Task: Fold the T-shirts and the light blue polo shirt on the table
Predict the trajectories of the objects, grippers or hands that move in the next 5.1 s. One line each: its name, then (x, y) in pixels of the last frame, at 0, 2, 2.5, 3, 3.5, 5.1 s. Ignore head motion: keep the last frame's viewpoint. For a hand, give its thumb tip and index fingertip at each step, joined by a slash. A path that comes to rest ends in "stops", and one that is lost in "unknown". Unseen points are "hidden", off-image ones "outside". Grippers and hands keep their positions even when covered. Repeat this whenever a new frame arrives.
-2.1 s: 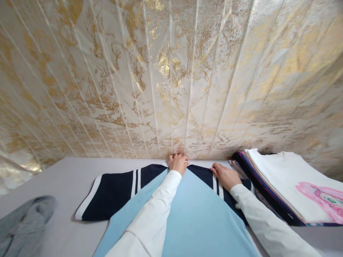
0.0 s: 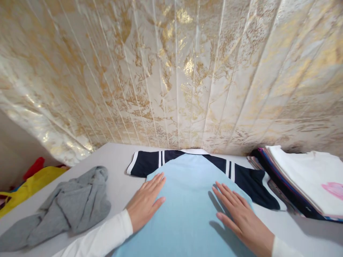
left hand: (164, 198)/(168, 179) (184, 180)/(179, 170) (187, 181)/(182, 169) (184, 168)/(183, 159) (188, 164)/(183, 154) (159, 239)/(163, 209)

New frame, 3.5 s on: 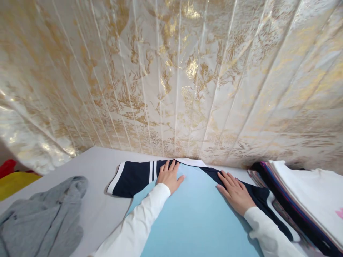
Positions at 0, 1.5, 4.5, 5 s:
left hand: (184, 175)/(179, 162) outside/(151, 242) unknown
right hand: (216, 186)/(216, 174) outside/(234, 246) (181, 201)/(177, 185) (155, 175)/(157, 164)

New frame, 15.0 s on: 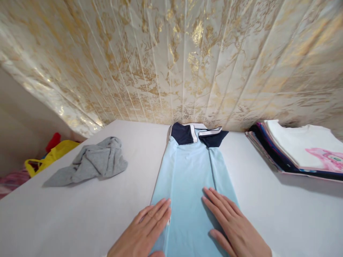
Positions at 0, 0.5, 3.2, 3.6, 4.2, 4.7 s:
light blue polo shirt with navy sleeves: (192, 187) (192, 187) (191, 171) stops
left hand: (166, 251)/(171, 212) (165, 204)/(171, 182) (233, 211)/(233, 201) (241, 221)/(233, 209) (217, 217)/(222, 209) (229, 214)/(225, 213)
right hand: (211, 231)/(204, 199) (218, 213)/(211, 187) unknown

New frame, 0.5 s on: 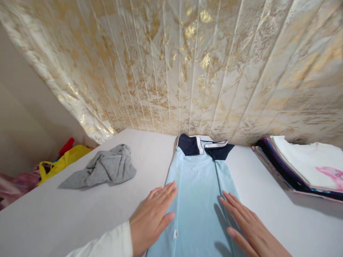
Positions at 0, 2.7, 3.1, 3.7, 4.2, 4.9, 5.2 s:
light blue polo shirt with navy sleeves: (197, 196) (198, 183) (199, 182) (200, 182) (200, 182) stops
left hand: (173, 214)/(179, 192) (243, 229)/(242, 217) (252, 241)/(243, 226) (226, 234)/(231, 225) (239, 231)/(235, 230) (239, 238)/(235, 243) (240, 236)/(235, 238)

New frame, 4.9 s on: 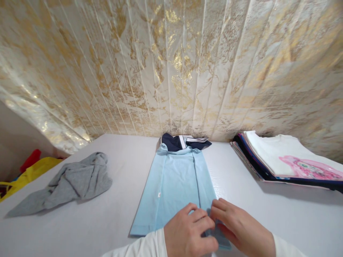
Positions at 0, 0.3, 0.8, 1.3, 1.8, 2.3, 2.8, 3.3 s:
left hand: (215, 239)/(212, 244) (216, 236)/(212, 239) (219, 246)/(220, 242) (209, 242)/(213, 232) (209, 237)/(205, 236) (213, 250)/(206, 244) (210, 237)/(204, 241) (208, 243)/(208, 248)
right hand: (224, 224)/(215, 228) (219, 217)/(211, 223) (222, 201)/(203, 196) (193, 185)/(192, 168) (190, 186)/(189, 169) (188, 188)/(192, 167) (189, 188)/(193, 167) (192, 184)/(196, 166)

